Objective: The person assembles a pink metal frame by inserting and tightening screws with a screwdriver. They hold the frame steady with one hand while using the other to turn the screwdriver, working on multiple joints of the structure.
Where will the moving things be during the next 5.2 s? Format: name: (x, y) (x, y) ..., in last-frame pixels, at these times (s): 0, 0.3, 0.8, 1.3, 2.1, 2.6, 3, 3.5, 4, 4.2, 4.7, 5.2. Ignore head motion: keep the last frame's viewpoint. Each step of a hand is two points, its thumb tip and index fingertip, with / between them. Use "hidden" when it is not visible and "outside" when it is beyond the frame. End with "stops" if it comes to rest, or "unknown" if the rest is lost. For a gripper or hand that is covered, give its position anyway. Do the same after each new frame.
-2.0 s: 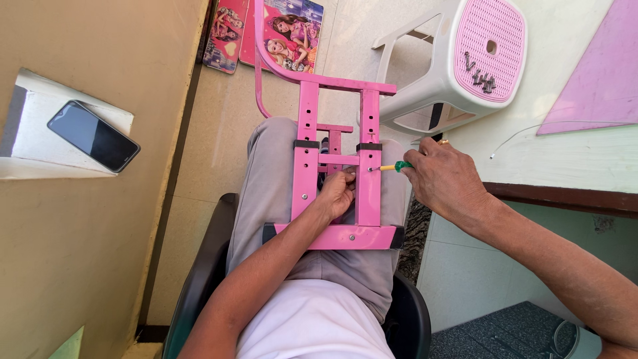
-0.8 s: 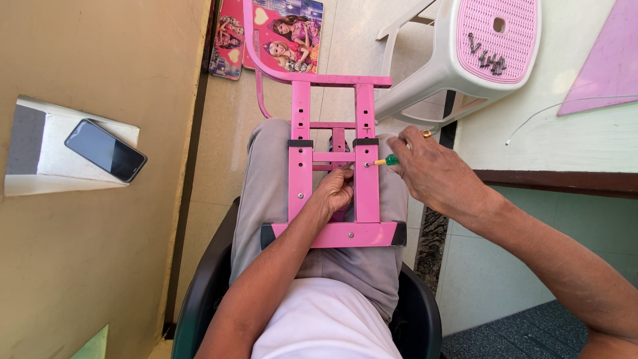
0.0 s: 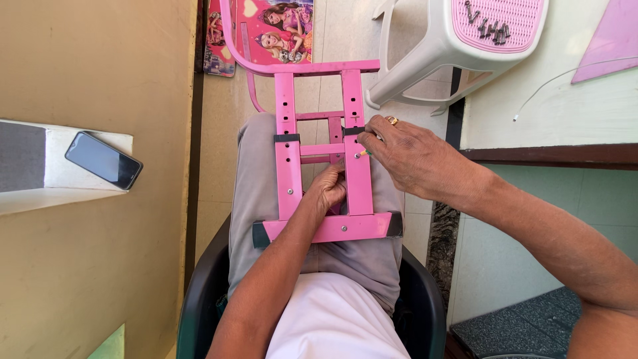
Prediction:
green and yellow screwdriver: (370, 151) (367, 152) (364, 147) (360, 156) (367, 154) (373, 152) (377, 156) (394, 135) (374, 142) (367, 153) (366, 154) (443, 94)
left hand: (352, 162)/(355, 157) (351, 161)/(356, 157) (352, 160)/(355, 156) (351, 159)/(356, 153) (351, 160)/(355, 153) (350, 159)/(356, 153) (350, 158)/(354, 153) (343, 156)/(349, 155) (337, 154)/(345, 157) (336, 151)/(341, 159) (333, 157)/(337, 164) (312, 155)/(319, 166)
right hand: (392, 165)/(368, 137) (366, 165)/(366, 143) (366, 158)/(362, 137) (366, 168)/(351, 144) (372, 172)/(374, 141) (403, 163)/(384, 152) (406, 166)/(386, 156) (397, 164)/(385, 165) (355, 161)/(360, 150) (355, 161)/(358, 151) (356, 156)/(363, 153) (419, 99)/(413, 103)

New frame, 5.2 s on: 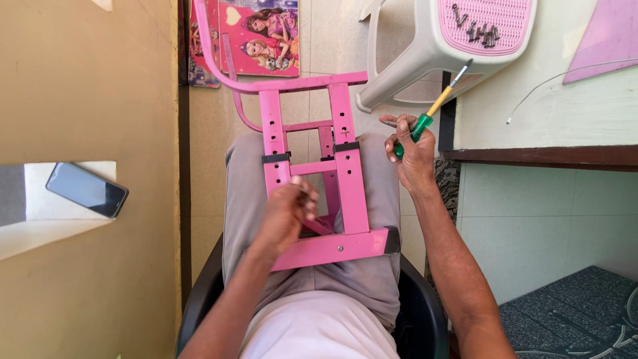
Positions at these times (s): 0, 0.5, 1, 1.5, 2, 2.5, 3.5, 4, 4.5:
green and yellow screwdriver: (428, 117) (407, 61) (384, 54) (386, 55) (384, 63) (385, 62) (387, 63) stops
left hand: (297, 181)/(305, 193) (229, 96)/(241, 103) (253, 74)/(257, 88) (262, 82)/(259, 93) (257, 78)/(255, 91) (256, 80)/(253, 91) (260, 83)/(255, 93) (260, 86)/(254, 97) (237, 75)/(244, 95)
right hand: (403, 122)/(397, 125) (389, 74)/(382, 72) (373, 58)/(358, 70) (372, 62)/(360, 74) (370, 68)/(359, 80) (370, 67)/(360, 80) (372, 70)/(363, 81) stops

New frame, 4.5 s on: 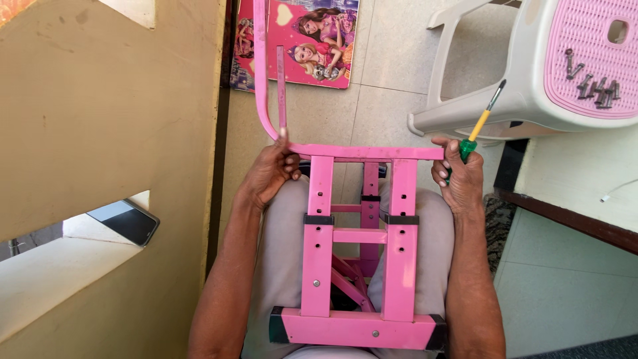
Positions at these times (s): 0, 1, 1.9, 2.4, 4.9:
pink metal frame: (359, 235) (361, 240) (351, 230) (351, 231) (380, 229)
green and yellow screwdriver: (473, 137) (439, 225) (443, 252) (445, 250) (487, 247)
left hand: (281, 131)/(286, 150) (399, 160)/(376, 135) (371, 159)/(366, 147) (372, 159)/(367, 149) (432, 284)/(436, 274)
right hand: (452, 142)/(435, 144) (422, 246)/(417, 248) (420, 265)/(409, 266) (421, 264)/(411, 264) (454, 256)/(457, 250)

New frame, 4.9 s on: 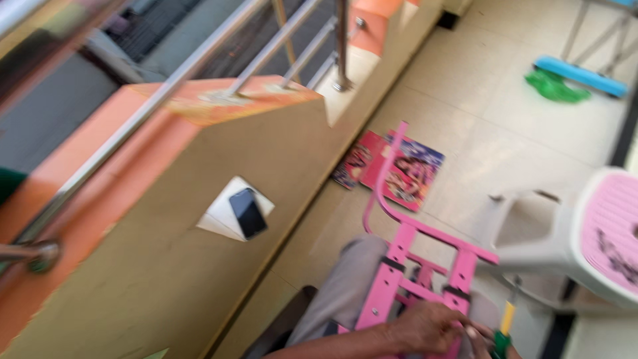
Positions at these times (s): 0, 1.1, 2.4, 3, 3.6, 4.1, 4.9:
pink metal frame: (421, 289) (406, 283) stops
green and yellow screwdriver: (505, 325) (441, 296) stops
left hand: (461, 332)/(464, 326) (412, 301)/(416, 302) (438, 298)/(439, 301) (438, 301)/(442, 302) (431, 302)/(432, 301) (420, 297)/(427, 298) (422, 293)/(428, 298)
right hand: (479, 326)/(481, 326) (437, 304)/(445, 304) (437, 302)/(443, 299) (432, 298)/(438, 294) (435, 298)/(441, 296) stops

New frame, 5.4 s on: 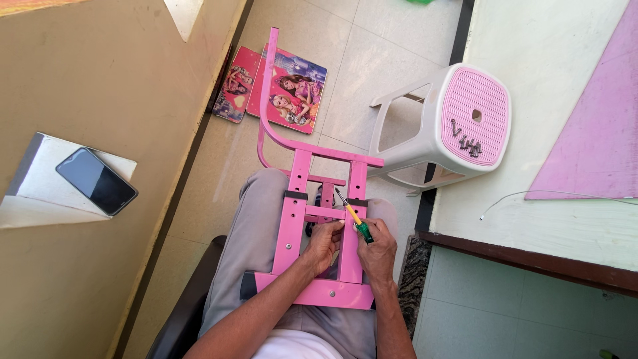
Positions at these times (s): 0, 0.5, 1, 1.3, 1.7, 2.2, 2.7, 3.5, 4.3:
green and yellow screwdriver: (359, 221) (358, 217) (359, 219) (361, 219) (361, 218) (358, 217) (352, 218) (357, 216) (396, 222)
right hand: (358, 228)/(358, 221) (352, 226)/(360, 223) (354, 226)/(358, 221) (355, 225)/(359, 220) (354, 224)/(359, 218) (353, 223)/(360, 220) (356, 226)/(358, 218) (349, 222)/(361, 219) (399, 237)/(408, 227)

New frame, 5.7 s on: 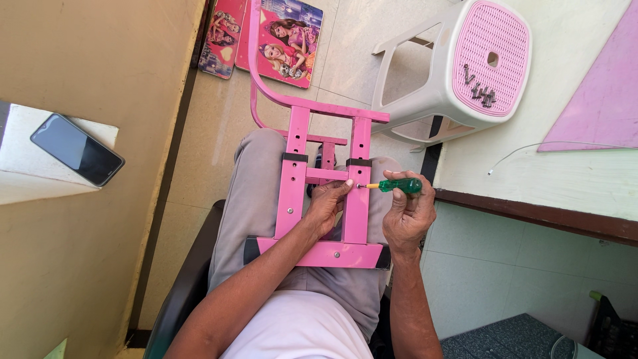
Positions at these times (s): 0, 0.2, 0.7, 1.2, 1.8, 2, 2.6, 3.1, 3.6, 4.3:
right hand: (392, 189)/(406, 173) (394, 190)/(408, 176) (394, 192)/(409, 177) (398, 193)/(412, 180) (402, 190)/(415, 177) (399, 193)/(413, 178) (388, 195)/(408, 177) (387, 202)/(402, 183) (394, 188)/(395, 168) (387, 186)/(415, 190)

